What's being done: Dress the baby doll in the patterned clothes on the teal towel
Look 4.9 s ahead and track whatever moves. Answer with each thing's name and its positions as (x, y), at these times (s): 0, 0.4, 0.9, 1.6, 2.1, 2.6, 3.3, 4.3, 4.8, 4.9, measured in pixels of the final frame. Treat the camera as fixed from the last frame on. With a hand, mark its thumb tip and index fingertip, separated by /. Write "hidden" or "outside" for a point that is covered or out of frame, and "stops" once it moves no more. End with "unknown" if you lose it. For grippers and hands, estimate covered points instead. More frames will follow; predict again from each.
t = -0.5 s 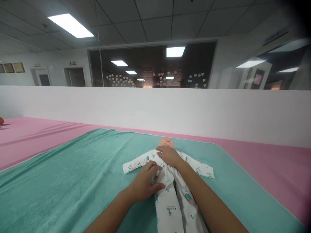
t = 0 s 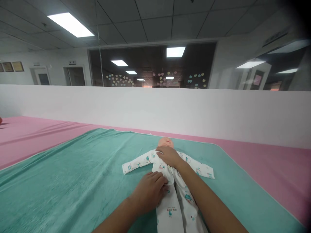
white patterned baby shirt: (168, 169) (168, 169) (168, 169) (168, 169) (171, 165) (170, 165) (171, 165) (171, 166) (173, 165) (173, 164)
left hand: (164, 186)/(166, 188) (167, 195)/(170, 195) (170, 194)/(171, 196) (170, 191)/(169, 195) (169, 189)/(168, 194) (158, 172)/(158, 177) (153, 175)/(154, 179) (155, 181)/(155, 181) (164, 195)/(165, 176) (165, 193)/(166, 173)
right hand: (158, 152)/(155, 151) (158, 152)/(155, 151) (158, 152)/(155, 151) (159, 151)/(156, 151) (183, 145)/(178, 144) (186, 166)/(180, 155) (208, 168)/(211, 168) (216, 171)/(210, 161) (195, 179)/(184, 167) (191, 183)/(185, 169)

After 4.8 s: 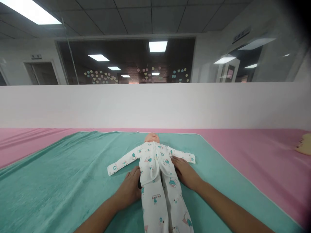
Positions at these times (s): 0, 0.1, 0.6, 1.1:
baby doll in patterned pants: (158, 170) (159, 169) (160, 161) (161, 163)
white patterned baby shirt: (156, 159) (156, 158) (157, 150) (158, 152)
left hand: (148, 189)/(149, 170) (149, 187)/(150, 168) (150, 177)/(149, 163) (151, 174)/(150, 162)
right hand: (178, 169)/(168, 159) (174, 173)/(167, 161) (169, 175)/(166, 163) (175, 177)/(172, 179)

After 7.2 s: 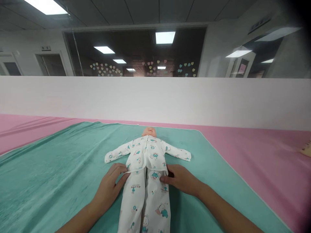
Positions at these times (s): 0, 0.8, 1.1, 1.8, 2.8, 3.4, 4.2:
left hand: (127, 174)/(128, 174) (142, 167)/(145, 167) (142, 178)/(145, 180) (143, 155)/(147, 157) (145, 159)/(144, 160) (144, 154)/(144, 159) (140, 153)/(140, 158)
right hand: (163, 178)/(167, 180) (164, 170)/(161, 170) (165, 174)/(165, 178) (154, 169)/(150, 171) (149, 154)/(152, 158) (149, 150)/(151, 157) (150, 157)/(154, 161)

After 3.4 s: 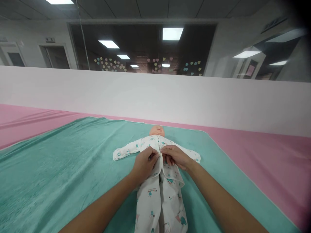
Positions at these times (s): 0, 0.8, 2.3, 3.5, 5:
right hand: (161, 149)/(163, 157) (162, 157)/(167, 162) (161, 156)/(160, 157) (163, 160)/(160, 158) (162, 156)/(162, 157)

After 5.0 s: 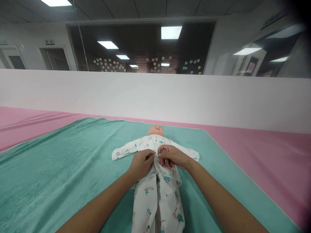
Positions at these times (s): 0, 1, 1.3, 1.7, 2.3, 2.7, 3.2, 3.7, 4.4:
left hand: (154, 155)/(156, 159) (156, 144)/(155, 142) (156, 143)/(155, 144) (156, 141)/(156, 143) (156, 140)/(156, 141) (155, 140)/(156, 139) (155, 141)/(155, 140) (156, 141)/(156, 142) (156, 144)/(156, 143)

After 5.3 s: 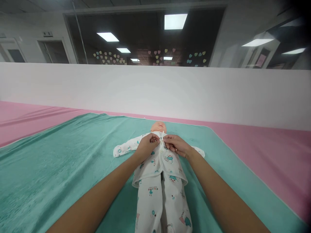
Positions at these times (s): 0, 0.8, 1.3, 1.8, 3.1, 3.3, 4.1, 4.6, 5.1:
left hand: (160, 141)/(160, 140) (159, 140)/(159, 140) (159, 141)/(158, 142) (160, 141)/(159, 144) (158, 143)/(158, 142) (158, 143)/(158, 142) (155, 136)/(159, 133) (158, 131)/(157, 135) (160, 130)/(159, 133)
right hand: (164, 140)/(164, 142) (164, 141)/(162, 141) (163, 143)/(162, 141) (163, 145)/(161, 142) (162, 143)/(162, 144) (162, 141)/(162, 143) (158, 136)/(163, 135) (161, 132)/(162, 135) (163, 130)/(161, 132)

